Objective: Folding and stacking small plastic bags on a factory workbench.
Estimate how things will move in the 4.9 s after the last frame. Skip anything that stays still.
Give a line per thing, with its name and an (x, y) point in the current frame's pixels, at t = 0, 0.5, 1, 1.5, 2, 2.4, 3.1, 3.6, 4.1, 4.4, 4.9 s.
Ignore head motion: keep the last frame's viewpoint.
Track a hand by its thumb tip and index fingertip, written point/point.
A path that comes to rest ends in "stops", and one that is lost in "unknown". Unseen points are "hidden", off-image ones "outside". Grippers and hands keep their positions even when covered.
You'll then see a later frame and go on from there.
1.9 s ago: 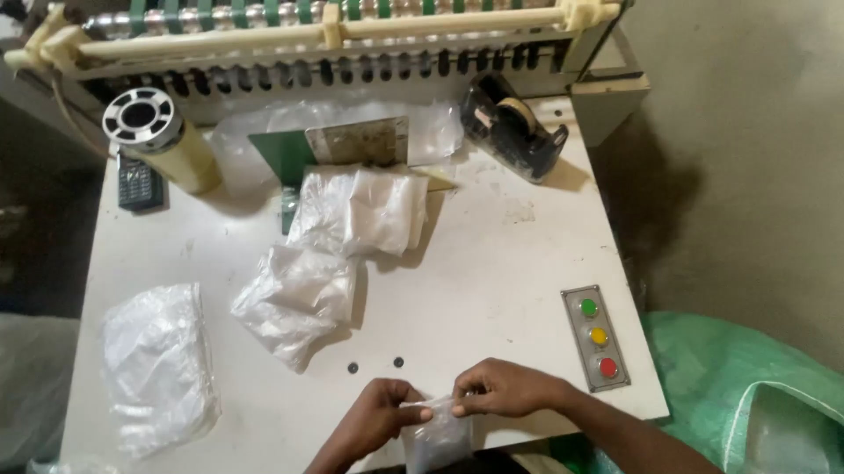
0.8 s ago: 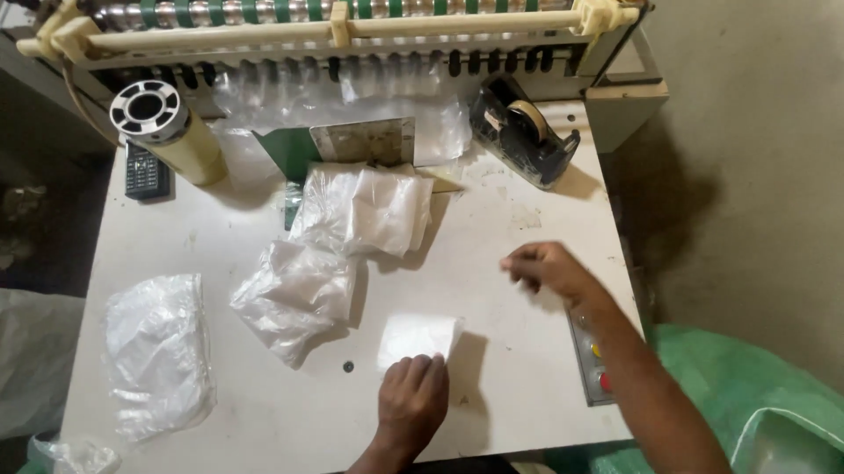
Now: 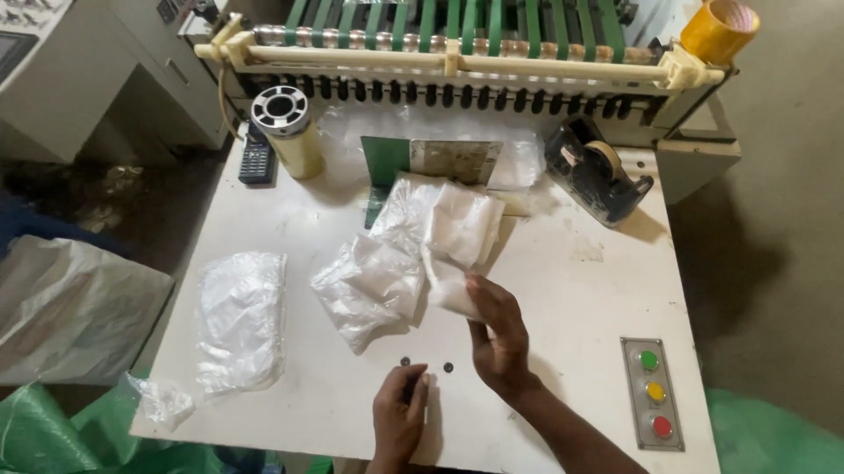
folded packet of plastic bags: (451, 286) (426, 298) stops
bundle of clear plastic bags: (369, 126) (369, 126) (369, 126) (361, 125) (345, 220) (494, 392) (525, 375) (509, 374) (501, 374) (501, 389) (517, 378)
bundle of clear plastic bags: (514, 155) (514, 155) (514, 155) (486, 158) (563, 252) (577, 279) stops
left hand: (424, 378)/(425, 370) (287, 254)/(273, 247) (309, 116)/(344, 164) (379, 140)/(368, 151) (338, 261)/(332, 240) (478, 335)/(484, 345) (506, 380)/(510, 364) (480, 372)/(477, 355) (497, 386)/(493, 372) (498, 380)/(495, 375) (247, 343)/(235, 346)
right hand: (471, 309)/(471, 287) (510, 263)/(515, 244) (532, 147)/(540, 166) (498, 182)/(503, 162) (570, 321)/(571, 252) (538, 341)/(503, 339) (532, 374)/(530, 355) (506, 446)/(529, 385) (506, 383)/(502, 373) (498, 400)/(508, 360) (525, 387)/(518, 360)

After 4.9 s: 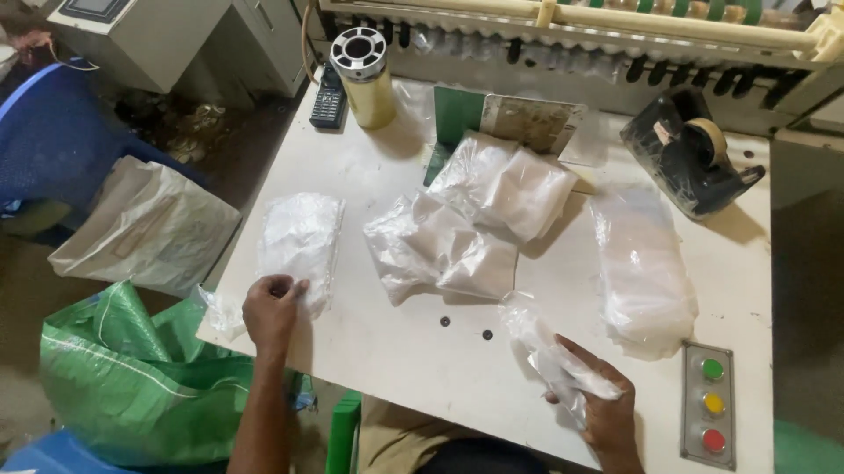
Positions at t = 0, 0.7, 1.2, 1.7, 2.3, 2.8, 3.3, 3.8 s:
bundle of clear plastic bags: (557, 358) (621, 396) (599, 392) (539, 383) (567, 316) (541, 332) (518, 380) (517, 361)
single clear plastic bag: (298, 253) (527, 362) (520, 360) (527, 351) (579, 305) (555, 333) (531, 379) (528, 358)
left hand: (299, 277)/(288, 279) (504, 324)/(533, 350) (493, 349)/(491, 357) (506, 365)/(507, 356) (587, 372)/(587, 371) (578, 400)/(583, 404) (518, 399)/(527, 353) (519, 390)/(528, 346)
right hand: (564, 369)/(560, 341) (603, 413)/(626, 374) (594, 406)/(595, 365) (560, 396)/(550, 383) (573, 384)/(581, 358) (548, 377)/(534, 374) (552, 345)/(558, 301) (542, 323)/(536, 291)

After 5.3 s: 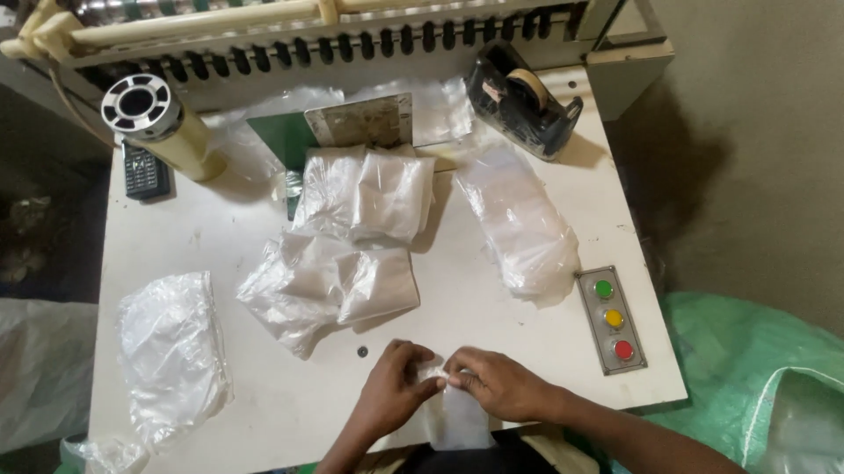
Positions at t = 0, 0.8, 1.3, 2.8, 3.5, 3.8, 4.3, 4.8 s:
bundle of clear plastic bags: (455, 408) (403, 353) (432, 342) (464, 357) (388, 298) (328, 273) stops
bundle of clear plastic bags: (518, 225) (518, 225) (518, 225) (518, 225) (518, 225) (518, 225) (506, 237) (502, 355)
single clear plastic bag: (455, 408) (402, 354) (432, 342) (463, 359) (383, 304) hidden hidden hidden
left hand: (445, 382)/(437, 378) (422, 372)/(422, 368) (460, 363)/(464, 360) (461, 368)/(459, 371) (378, 407)/(330, 373) (366, 395)/(348, 370) (413, 361)/(400, 336) (492, 339)/(500, 331)
right hand: (449, 378)/(450, 380) (551, 87)/(554, 102) (576, 147)/(577, 154) (468, 358)/(481, 370) (422, 321)/(384, 293) (430, 250)/(417, 216) (491, 220)/(532, 187) (501, 323)/(499, 305)

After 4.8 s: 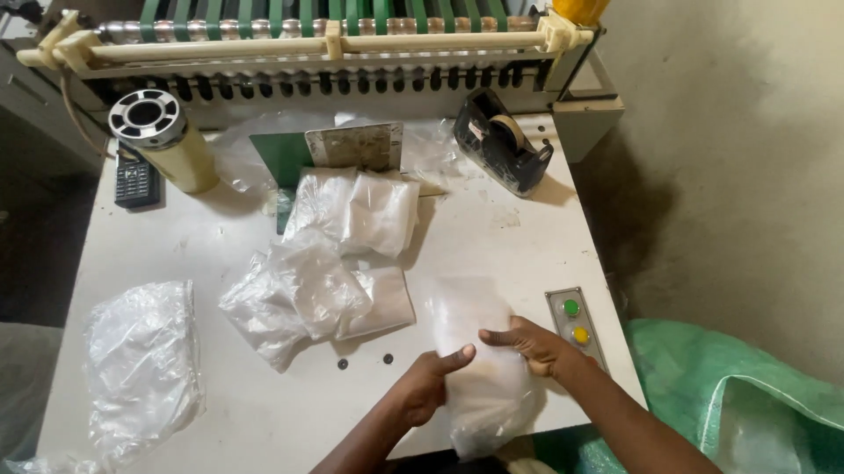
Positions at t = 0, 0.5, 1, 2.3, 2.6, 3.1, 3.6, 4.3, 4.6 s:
bundle of clear plastic bags: (481, 362) (480, 344) (480, 317) (480, 357) (568, 323) (510, 372) (477, 383) (506, 314) (485, 329)
single clear plastic bag: hidden hidden (147, 351) (147, 351) (422, 354) (491, 349) (484, 344) (494, 295) (483, 329)
left hand: (473, 344)/(479, 341) (459, 357)/(476, 345) (454, 311)/(443, 296) (138, 390)/(136, 392) (406, 342)/(417, 333) (451, 345)/(451, 342) (450, 353)/(449, 355) (480, 343)/(475, 335) (517, 362)/(515, 365)
right hand: (481, 330)/(478, 318) (494, 364)/(486, 348) (480, 357)/(470, 319) (485, 361)/(478, 339) (568, 324)/(578, 310) (535, 397)/(507, 356) (488, 382)/(476, 356) (524, 350)/(519, 317) (510, 343)/(501, 332)

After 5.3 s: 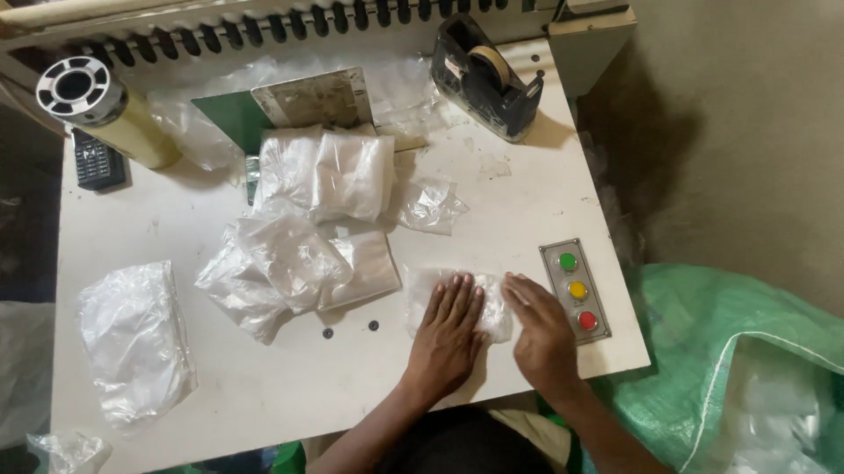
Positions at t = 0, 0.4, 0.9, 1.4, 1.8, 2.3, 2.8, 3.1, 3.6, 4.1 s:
bundle of clear plastic bags: (459, 305) (515, 334) (473, 348) (475, 373) (413, 339) (373, 320) (408, 315) (449, 320) (353, 248) (341, 254)
single clear plastic bag: (459, 305) (515, 333) (472, 346) (473, 372) (410, 338) (367, 320) (402, 316) (442, 322) (343, 252) hidden
left hand: (484, 331)/(479, 288) (499, 336)/(499, 336) (460, 324)/(444, 302) (462, 348)/(454, 343) (400, 339)/(399, 347) (364, 343)/(362, 343) (422, 335)/(428, 336) (428, 332)/(429, 341) (348, 370)/(350, 371) (354, 371)/(360, 382)
right hand: (533, 315)/(505, 285) (522, 321)/(510, 278) (475, 317)/(477, 295) (474, 341)/(481, 347) (519, 172)/(509, 171) (521, 66)/(527, 86) (463, 256)/(469, 272) (442, 330)/(439, 305) (358, 282)/(351, 240) (439, 268)/(439, 252)

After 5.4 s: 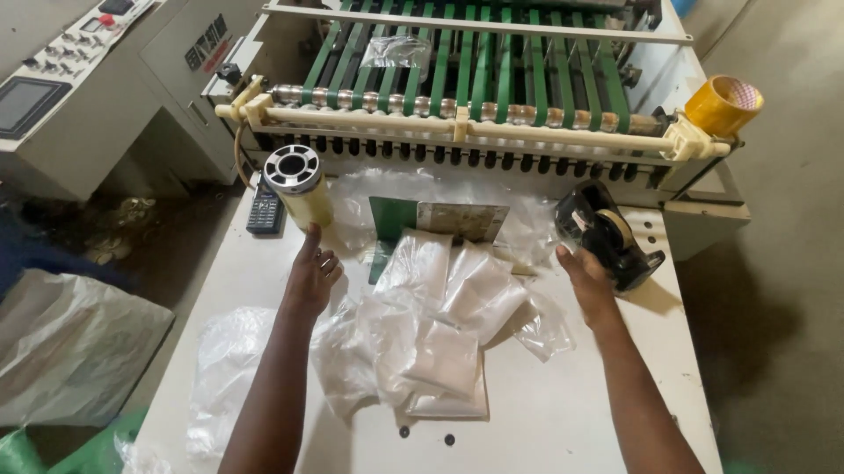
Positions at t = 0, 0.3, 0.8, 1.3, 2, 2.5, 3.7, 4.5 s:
stack of clear plastic bags: (363, 198) (363, 198) (368, 174) (296, 284) (518, 473) outside outside outside
stack of clear plastic bags: (527, 226) (527, 226) (514, 206) (565, 333) (575, 350) stops
left hand: (310, 216)/(319, 246) (327, 170)/(356, 185) (385, 187)/(364, 189) (309, 308)/(279, 280) (516, 456)/(505, 425) outside outside (230, 399)/(223, 402)
right hand: (560, 241)/(573, 244) (524, 195)/(550, 209) (523, 226)/(533, 215) (595, 389)/(550, 344) (543, 452)/(534, 423) outside outside outside

